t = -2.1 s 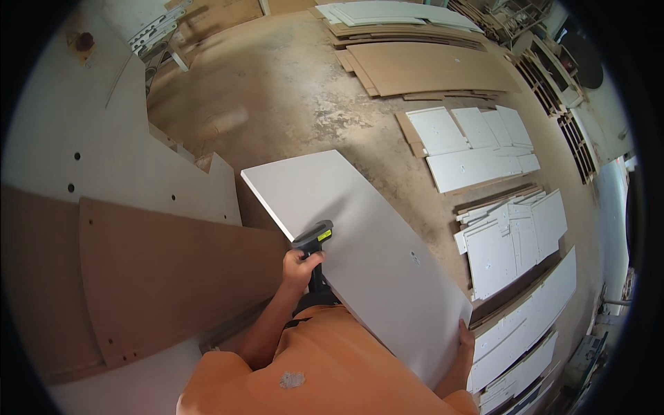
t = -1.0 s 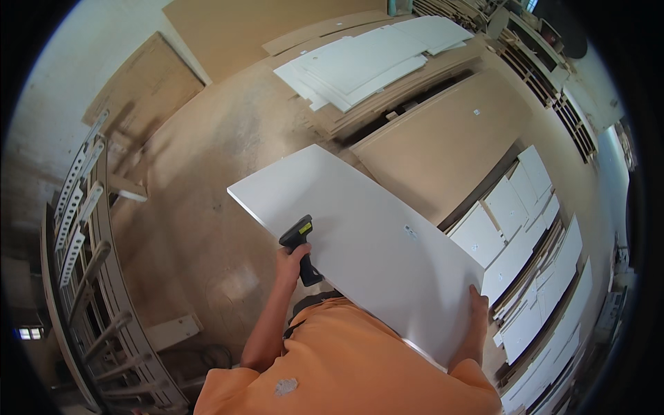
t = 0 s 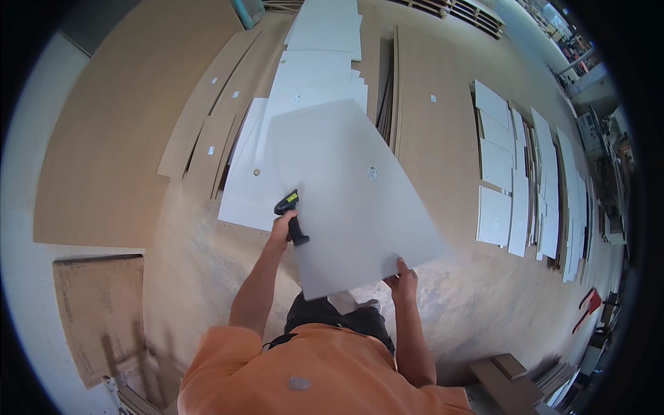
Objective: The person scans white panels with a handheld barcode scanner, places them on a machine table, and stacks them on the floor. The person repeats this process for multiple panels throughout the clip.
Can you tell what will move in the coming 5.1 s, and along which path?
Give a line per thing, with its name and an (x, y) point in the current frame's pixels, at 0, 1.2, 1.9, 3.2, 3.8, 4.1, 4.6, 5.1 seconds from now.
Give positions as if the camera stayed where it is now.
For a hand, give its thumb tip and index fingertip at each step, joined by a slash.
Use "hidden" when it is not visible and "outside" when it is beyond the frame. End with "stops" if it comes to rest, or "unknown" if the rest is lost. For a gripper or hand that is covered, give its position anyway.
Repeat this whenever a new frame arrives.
black handheld barcode scanner: (289, 210) (393, 273) (519, 292) (563, 340) (558, 372) (553, 393) outside outside
left hand: (296, 212)/(297, 221) (389, 282)/(380, 278) (518, 297)/(516, 288) (562, 343)/(562, 338) (558, 374)/(558, 371) (553, 393)/(553, 391) (544, 414)/(545, 412) outside/(540, 414)
right hand: (402, 258)/(397, 259) (457, 334)/(454, 332) (447, 371)/(445, 369) (511, 364)/(509, 363) (532, 389)/(530, 388) (526, 398)/(525, 397) outside outside

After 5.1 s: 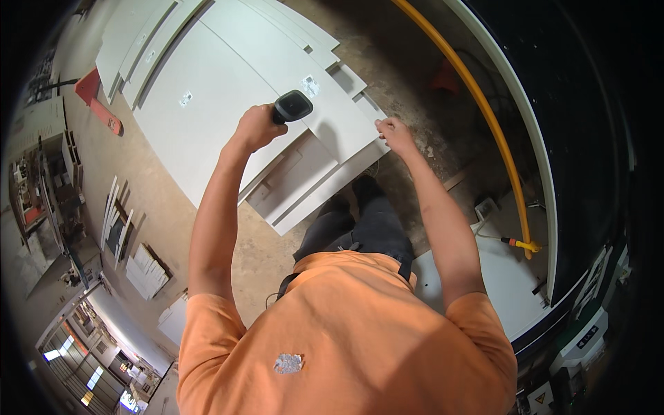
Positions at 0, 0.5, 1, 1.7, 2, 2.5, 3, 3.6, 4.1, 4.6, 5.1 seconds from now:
black handheld barcode scanner: (288, 110) (305, 109) (438, 69) (482, 49) (464, 24) (479, 37) (494, 44) (497, 46) (494, 47) (455, 27) outside
narrow white panel: (275, 57) (334, 97) (480, 101) outside outside outside outside outside outside outside outside
yellow air blow gun: (527, 246) (527, 246) (527, 246) (521, 246) (526, 320) (556, 263) (535, 253) (559, 240) (553, 232) (555, 265) (507, 336)
left hand: (283, 129)/(276, 123) (315, 110)/(320, 119) (449, 85)/(443, 80) (490, 55)/(484, 56) (473, 31)/(467, 30) (489, 47)/(480, 47) (506, 56)/(497, 56) (510, 57)/(505, 59) (507, 57)/(501, 59) (464, 32)/(459, 35) outside/(469, 6)
right hand: (377, 123)/(380, 126) (444, 194)/(443, 204) (506, 224)/(498, 228) (513, 238)/(509, 236) (518, 315)/(519, 304) (539, 266)/(520, 253) (529, 261)/(515, 259) (559, 249)/(538, 246) (556, 243)/(531, 233) (543, 263)/(531, 255) (502, 325)/(498, 313)

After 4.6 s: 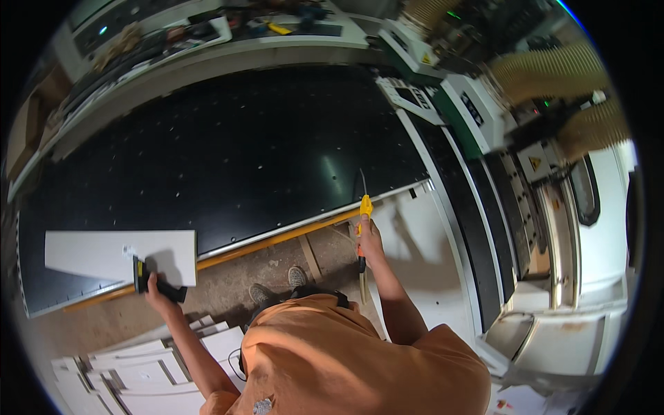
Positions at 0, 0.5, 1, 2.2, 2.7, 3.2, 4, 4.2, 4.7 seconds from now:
black handheld barcode scanner: (147, 279) (122, 249) (123, 252) (134, 255) (135, 251) (133, 253) (129, 259) stops
narrow white panel: (114, 255) (102, 236) (104, 236) (101, 239) (101, 240) (103, 240) stops
yellow air blow gun: (365, 209) (433, 259) (428, 237) (291, 288) (295, 286) (300, 276) (392, 201) (396, 198) (403, 217)
left hand: (151, 274)/(154, 273) (126, 243)/(133, 243) (127, 246)/(132, 246) (137, 248)/(142, 250) (139, 246)/(141, 246) (138, 249)/(143, 249) (133, 252)/(140, 252) stops
right hand: (366, 216)/(357, 227) (428, 257)/(415, 259) (427, 241)/(412, 242) (302, 290)/(300, 305) (307, 289)/(300, 302) (313, 278)/(312, 290) (391, 205)/(378, 213) (395, 202)/(382, 210) (401, 211)/(394, 210)

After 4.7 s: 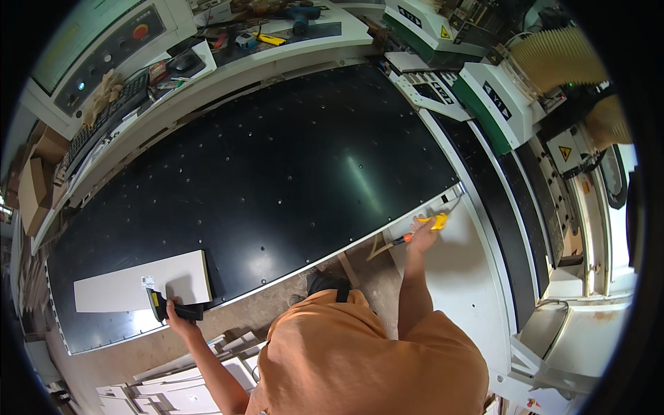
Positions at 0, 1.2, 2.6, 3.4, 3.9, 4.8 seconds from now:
black handheld barcode scanner: (164, 307) (167, 317) (234, 244) (214, 251) (219, 247) (237, 334)
narrow white panel: (137, 286) (136, 293) (243, 151) (286, 87) (305, 83) (303, 83)
narrow white panel with drilled holes: hidden (286, 88) (279, 244) (269, 241) (277, 240) (302, 248)
yellow air blow gun: (435, 222) hidden hidden hidden hidden (384, 238)
left hand: (166, 301)/(173, 299) (169, 314)/(177, 312) (244, 246)/(243, 238) (222, 250)/(221, 247) (228, 247)/(225, 240) (246, 334)/(243, 330)
right hand: (432, 218)/(425, 216) (307, 91)/(308, 81) (336, 109)/(339, 97) (276, 109)/(294, 95) (321, 95)/(331, 85) (361, 156)/(376, 136)

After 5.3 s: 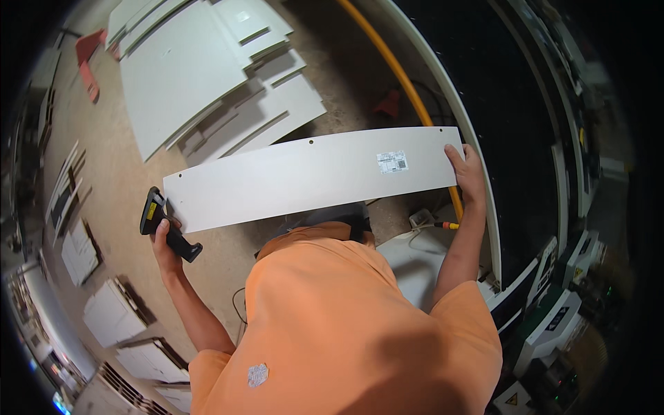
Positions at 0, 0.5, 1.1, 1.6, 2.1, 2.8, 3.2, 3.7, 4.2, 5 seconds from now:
black handheld barcode scanner: (159, 220) (172, 351) (191, 384) (182, 390) (178, 403) (138, 372) (120, 354) (142, 374) (170, 397) outside
narrow white panel with drilled holes: (316, 174) (171, 269) (134, 321) (128, 343) (126, 357) (117, 355) (104, 344) (125, 366) (162, 394) outside
left hand: (165, 221)/(166, 212) (172, 352)/(174, 347) (188, 384)/(189, 379) (180, 390)/(179, 383) (176, 403)/(176, 398) (136, 371)/(137, 368) (118, 353)/(119, 351) (138, 373)/(139, 369) (169, 398)/(168, 394) outside
right hand: (449, 145)/(450, 150) (184, 161)/(200, 147) (93, 268)/(94, 256) (90, 303)/(89, 292) (92, 326)/(91, 320) (97, 335)/(99, 330) (89, 320)/(91, 316) (106, 346)/(107, 341) (152, 383)/(152, 377) (196, 414)/(197, 411)

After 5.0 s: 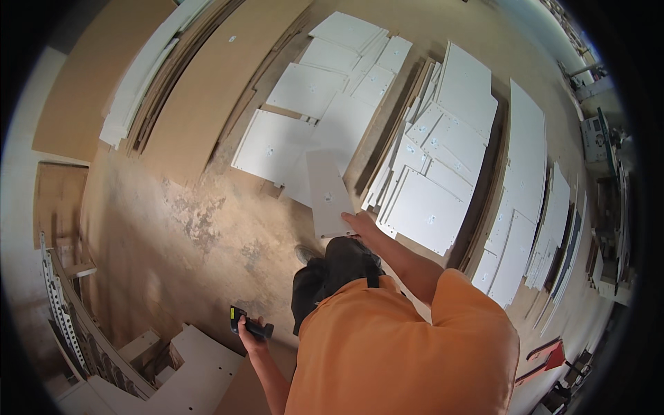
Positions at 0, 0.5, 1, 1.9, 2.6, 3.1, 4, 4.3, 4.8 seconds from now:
black handheld barcode scanner: (244, 323) (225, 296) (241, 297) outside outside outside outside outside outside
narrow white panel with drilled holes: (327, 189) (299, 94) (290, 73) hidden hidden hidden hidden hidden hidden
left hand: (241, 316)/(247, 320) (227, 292)/(231, 296) (247, 292)/(249, 296) outside outside outside outside outside outside
right hand: (343, 213)/(344, 223) (300, 117)/(304, 127) (272, 150)/(276, 149) (297, 351)/(298, 350) outside outside outside outside outside

